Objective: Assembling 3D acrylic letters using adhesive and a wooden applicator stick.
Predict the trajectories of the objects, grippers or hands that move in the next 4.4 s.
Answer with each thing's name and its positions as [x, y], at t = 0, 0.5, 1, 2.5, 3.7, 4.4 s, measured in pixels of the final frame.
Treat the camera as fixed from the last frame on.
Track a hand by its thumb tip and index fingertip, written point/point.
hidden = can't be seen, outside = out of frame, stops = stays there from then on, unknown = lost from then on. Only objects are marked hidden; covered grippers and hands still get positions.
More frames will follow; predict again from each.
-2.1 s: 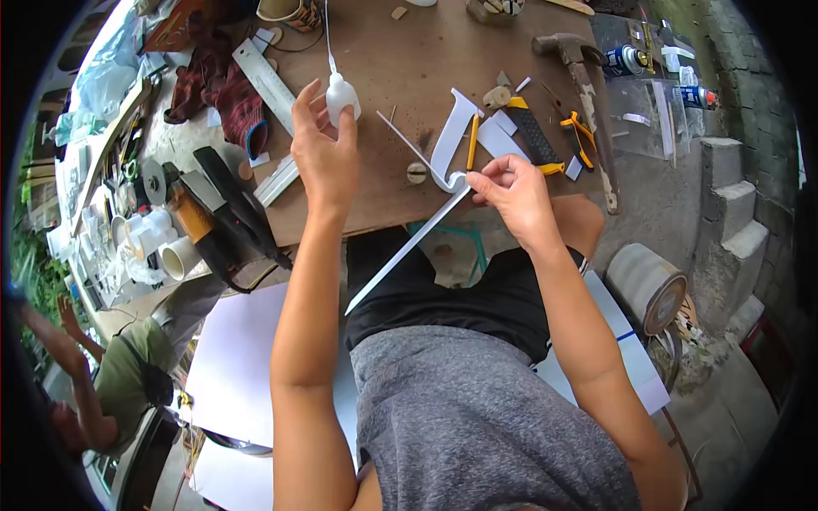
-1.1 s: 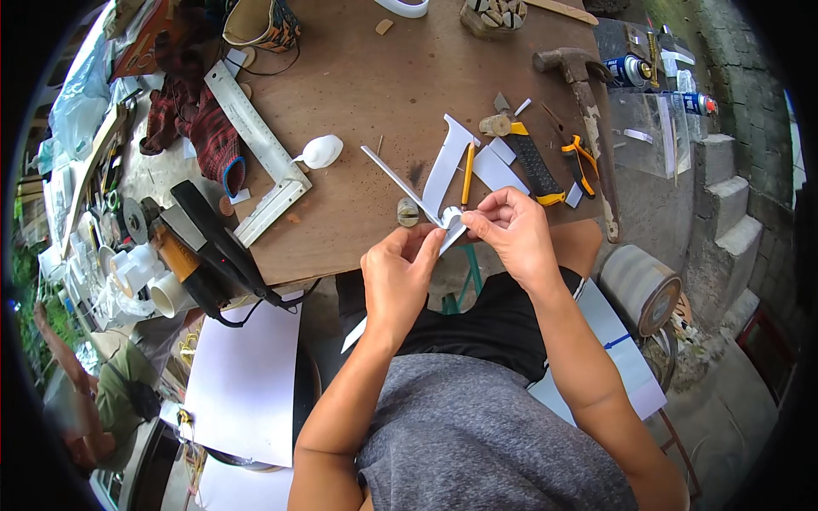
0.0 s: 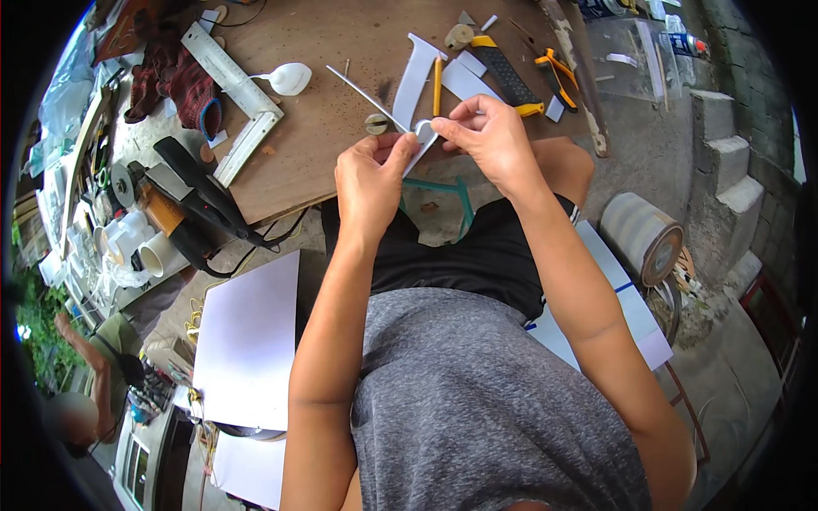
white acrylic letter J with long edging strip: [415, 133] [414, 132] [417, 131] [406, 130] [393, 139] [392, 142]
left hand: [409, 137]/[402, 142] [407, 134]/[402, 140] [408, 137]/[401, 141] [401, 134]/[395, 142] [387, 142]/[384, 152] [387, 145]/[384, 154]
right hand: [433, 123]/[451, 121] [430, 129]/[446, 121] [433, 128]/[449, 122] [439, 116]/[446, 119] [462, 141]/[454, 121] [446, 150]/[429, 140]

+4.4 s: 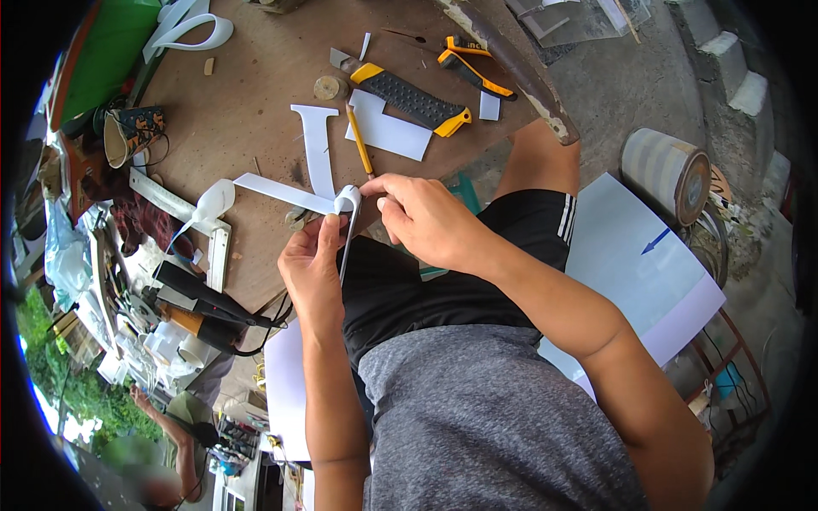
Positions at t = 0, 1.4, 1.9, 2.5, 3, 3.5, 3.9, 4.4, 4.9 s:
white acrylic letter J with long edging strip: [337, 207] [358, 190] [356, 191] [357, 191] [357, 188] [356, 183] [356, 179] [355, 179] [357, 191]
left hand: [331, 216]/[337, 218] [351, 199]/[353, 203] [351, 201]/[353, 205] [352, 200]/[356, 203] [352, 198]/[358, 203] [351, 191]/[354, 194] [350, 189]/[353, 189] [349, 188]/[355, 191] [351, 200]/[357, 201]
right hand: [388, 199]/[371, 191] [394, 214]/[393, 198] [385, 236]/[377, 209] [372, 183]/[387, 173] [370, 181]/[388, 179] [369, 176]/[384, 175] [357, 169]/[379, 165] [354, 170]/[383, 163] [361, 174]/[385, 172]

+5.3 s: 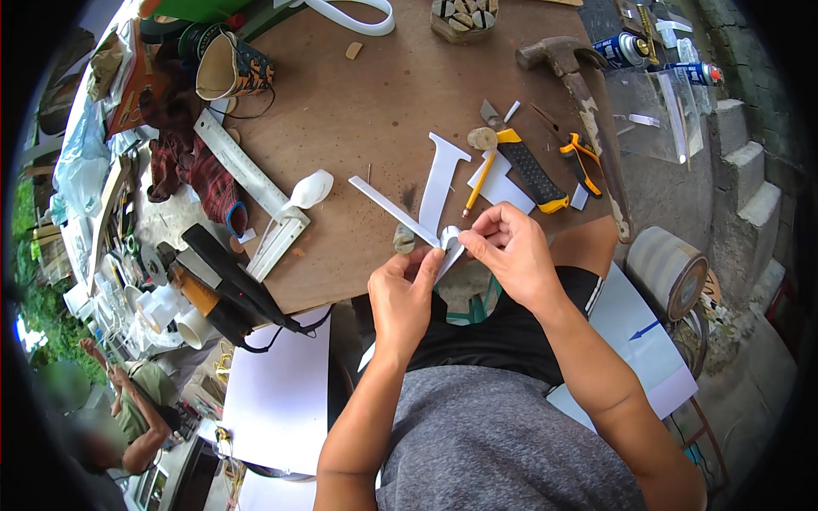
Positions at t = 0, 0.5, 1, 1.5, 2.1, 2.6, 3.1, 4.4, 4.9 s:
white acrylic letter J with long edging strip: [441, 244] [444, 245] [439, 227] [435, 212] [434, 203] [432, 203] [415, 210] [422, 203] [437, 200]
left hand: [436, 253]/[429, 254] [439, 254]/[432, 254] [431, 235]/[426, 234] [426, 216]/[422, 217] [427, 208]/[421, 210] [426, 208]/[420, 211] [412, 217]/[411, 221] [415, 205]/[414, 208] [431, 203]/[425, 206]
right hand: [461, 235]/[476, 233] [461, 239]/[478, 233] [455, 219]/[470, 218] [445, 205]/[462, 204] [447, 195]/[460, 196] [443, 194]/[460, 195] [427, 203]/[441, 203] [435, 197]/[452, 196] [448, 193]/[464, 193]

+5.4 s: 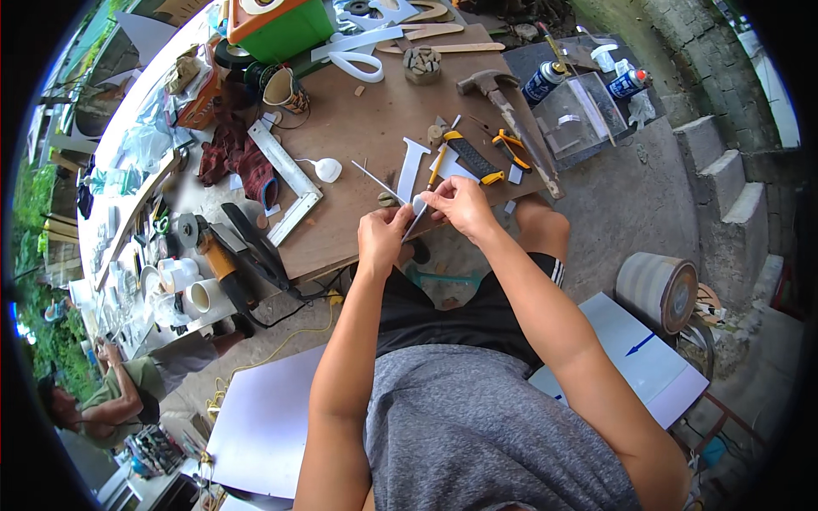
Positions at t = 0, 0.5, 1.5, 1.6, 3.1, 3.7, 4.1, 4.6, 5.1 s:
white acrylic letter J with long edging strip: [413, 206] [433, 204] [417, 215] [418, 214] [422, 220] [420, 224] [419, 223] [420, 219] [422, 214]
left hand: [407, 206]/[405, 214] [428, 210]/[421, 217] [413, 218]/[411, 226] [413, 220]/[410, 228] [363, 221]/[347, 208] [393, 218]/[396, 223] [398, 211]/[396, 221] [394, 214]/[392, 211] [386, 208]/[382, 195]
right hand: [421, 194]/[434, 198] [449, 197]/[459, 202] [429, 204]/[443, 208] [430, 205]/[443, 209] [437, 210]/[449, 212] [433, 216]/[448, 217] [432, 214]/[447, 216] [433, 209]/[446, 212] [432, 200]/[445, 203]

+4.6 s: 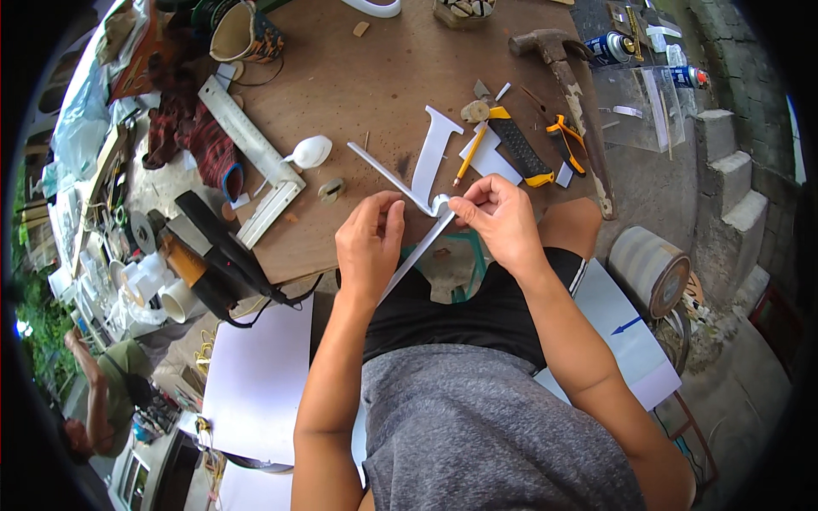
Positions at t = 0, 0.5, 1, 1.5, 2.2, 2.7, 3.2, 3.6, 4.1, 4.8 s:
left hand: [398, 205]/[395, 199] [387, 193]/[383, 179] [384, 193]/[395, 155] [384, 190]/[397, 154] [385, 187]/[398, 153] [385, 187]/[394, 154] [388, 189]/[384, 167] [412, 265]/[400, 240] [397, 259]/[399, 239] [405, 266]/[392, 240]
right hand: [450, 201]/[464, 203] [449, 190]/[464, 191] [449, 186]/[462, 187] [447, 184]/[461, 188] [446, 181]/[460, 184] [447, 182]/[461, 185] [445, 181]/[458, 184] [445, 176]/[457, 182] [455, 165]/[455, 174] [439, 123]/[431, 115]

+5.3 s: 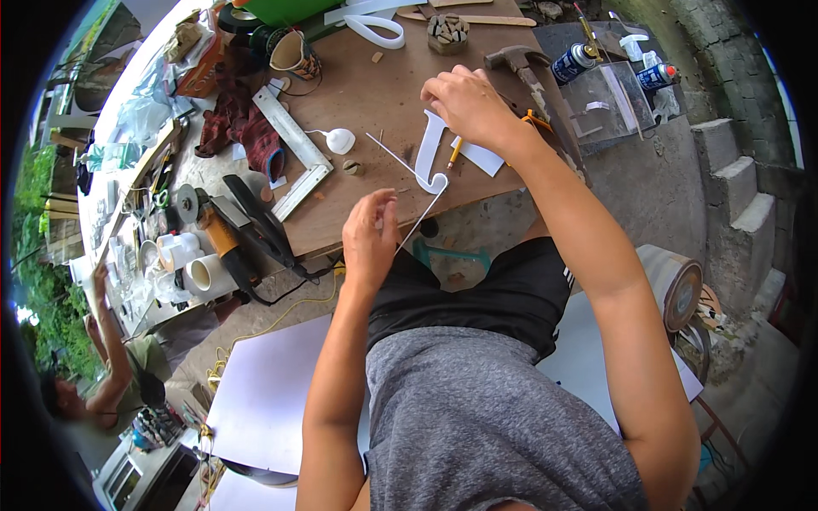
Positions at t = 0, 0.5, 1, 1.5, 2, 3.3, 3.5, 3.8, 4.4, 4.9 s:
wooden applicator stick with metal tip: [631, 105] [631, 105] [631, 105] [631, 105] [631, 105] [464, 118] [438, 137] [435, 135] [441, 135] [443, 133]
left hand: [393, 205]/[390, 194] [401, 215]/[403, 202] [414, 228]/[417, 210] [380, 207]/[384, 198] [388, 192]/[389, 182] [391, 160]/[400, 134] [393, 156]/[399, 131] [397, 155]/[400, 134] [402, 158]/[405, 141] [401, 159]/[405, 141]
right hand: [437, 103]/[431, 98] [436, 110]/[427, 105] [445, 96]/[436, 94] [616, 57]/[614, 50] [627, 99]/[632, 92] [434, 155]/[437, 143] [418, 171]/[420, 151] [418, 168]/[421, 157] stops

